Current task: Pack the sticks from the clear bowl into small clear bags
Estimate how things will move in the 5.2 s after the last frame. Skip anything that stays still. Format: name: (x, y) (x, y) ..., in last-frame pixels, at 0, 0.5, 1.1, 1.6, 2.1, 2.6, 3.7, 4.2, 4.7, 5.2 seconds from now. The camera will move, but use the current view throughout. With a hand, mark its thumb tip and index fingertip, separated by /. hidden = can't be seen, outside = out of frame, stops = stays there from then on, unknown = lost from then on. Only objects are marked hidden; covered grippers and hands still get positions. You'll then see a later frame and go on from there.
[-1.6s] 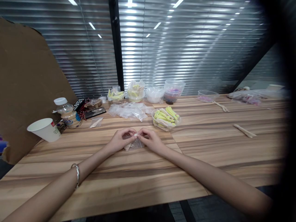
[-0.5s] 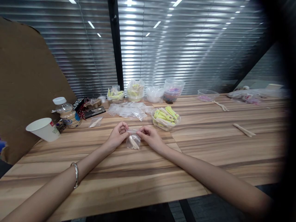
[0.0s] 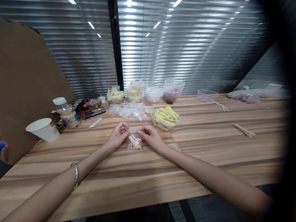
small clear zip bag: (134, 140) (133, 139) (135, 140) (136, 142) (137, 143) (139, 144) (137, 139) (135, 138) (139, 123) (133, 126)
cream-colored stick: (134, 142) (133, 141) (135, 143) (136, 144) (137, 145) (139, 146) (137, 141) (135, 142) (141, 125) (133, 125)
left hand: (131, 133)/(128, 129) (131, 133)/(126, 129) (133, 134)/(129, 130) (134, 136)/(130, 131) (135, 136)/(132, 132) (136, 136)/(132, 132) (133, 131)/(131, 134) (132, 130)/(130, 133) unknown
right hand: (139, 132)/(139, 134) (140, 131)/(140, 134) (139, 133)/(139, 134) (138, 135)/(139, 136) (137, 135)/(137, 136) (136, 135)/(136, 135) (140, 129)/(140, 133) (138, 133)/(139, 138) (141, 130)/(141, 125) (139, 135)/(136, 133)

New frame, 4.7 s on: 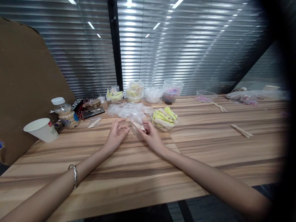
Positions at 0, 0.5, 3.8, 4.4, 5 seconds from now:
small clear zip bag: (138, 124) (132, 127) (99, 122) stops
cream-colored stick: (139, 126) (132, 126) hidden hidden hidden
small clear zip bag: hidden hidden hidden (143, 111) (133, 122)
right hand: (140, 131)/(140, 126) (137, 136)/(134, 134) (159, 119)/(154, 109) (167, 117)/(165, 114) (166, 113)/(163, 109)

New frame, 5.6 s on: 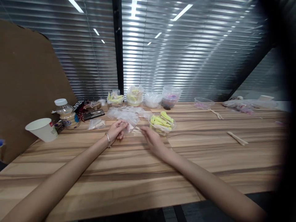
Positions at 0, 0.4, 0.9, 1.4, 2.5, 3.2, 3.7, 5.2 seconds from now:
small clear zip bag: (130, 126) (129, 128) (133, 135) (135, 134) (136, 130) (134, 126) (134, 129) (134, 131)
cream-colored stick: (138, 129) (141, 131) (145, 133) (145, 132) hidden (141, 126) (137, 131) (137, 132)
left hand: (127, 124)/(127, 125) (127, 124)/(127, 127) (133, 131)/(132, 129) (139, 143)/(139, 126) (136, 135)/(135, 123) (135, 133)/(132, 122) (136, 137)/(136, 124) (136, 139)/(136, 122)

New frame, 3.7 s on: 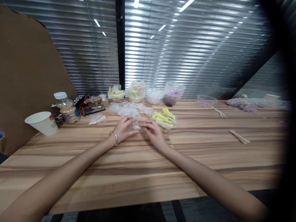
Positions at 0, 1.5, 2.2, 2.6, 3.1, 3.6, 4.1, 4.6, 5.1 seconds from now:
cream-colored stick: (138, 127) (138, 128) (135, 128) (133, 126) (139, 122) (135, 123) (133, 123) (133, 124) (130, 123)
left hand: (137, 133)/(137, 120) (138, 135)/(137, 118) (137, 134)/(139, 120) (137, 129)/(125, 108) (134, 124)/(132, 119) (132, 124)/(130, 120) (136, 127)/(135, 121) (137, 131)/(137, 123) (134, 126)/(136, 123)
right hand: (145, 128)/(140, 126) (144, 130)/(143, 127) (143, 130)/(139, 127) (142, 131)/(142, 129) (148, 127)/(148, 126) (144, 130)/(143, 129) (142, 132)/(141, 131) (143, 134)/(141, 134) (141, 134)/(138, 129)

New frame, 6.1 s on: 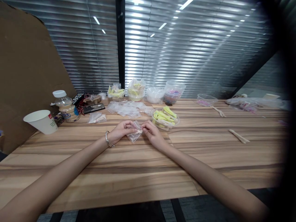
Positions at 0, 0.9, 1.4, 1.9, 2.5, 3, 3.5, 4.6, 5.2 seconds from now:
small clear zip bag: (135, 132) (135, 136) (137, 137) (136, 136) (135, 136) (135, 138) (135, 139) (139, 138) (140, 137)
cream-colored stick: (136, 133) (134, 140) (136, 139) (135, 137) (135, 138) (134, 140) (134, 140) (138, 141) (139, 140)
right hand: (144, 129)/(142, 130) (142, 131)/(140, 123) (141, 131)/(141, 126) (143, 128)/(142, 123) (143, 129)/(143, 126) (141, 131)/(140, 126) (141, 131)/(141, 129) (142, 130)/(141, 126) (142, 130)/(141, 124)

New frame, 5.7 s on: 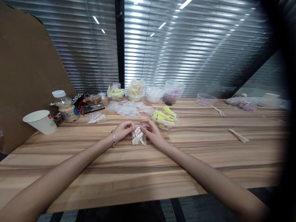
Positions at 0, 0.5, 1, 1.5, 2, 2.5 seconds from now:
small clear zip bag: (139, 136) (137, 133) (137, 132) (140, 131) (136, 122) (139, 123)
cream-colored stick: (137, 138) (136, 134) (136, 133) (140, 132) (134, 124) (137, 125)
left hand: (137, 127)/(135, 131) (135, 124)/(131, 128) (134, 122)/(133, 120) (138, 128)/(139, 126) (135, 125)/(135, 119) (135, 123)/(132, 125)
right hand: (143, 128)/(142, 123) (144, 125)/(143, 123) (145, 125)/(144, 123) (147, 124)/(146, 122) (143, 128)/(143, 117) (143, 126)/(143, 131)

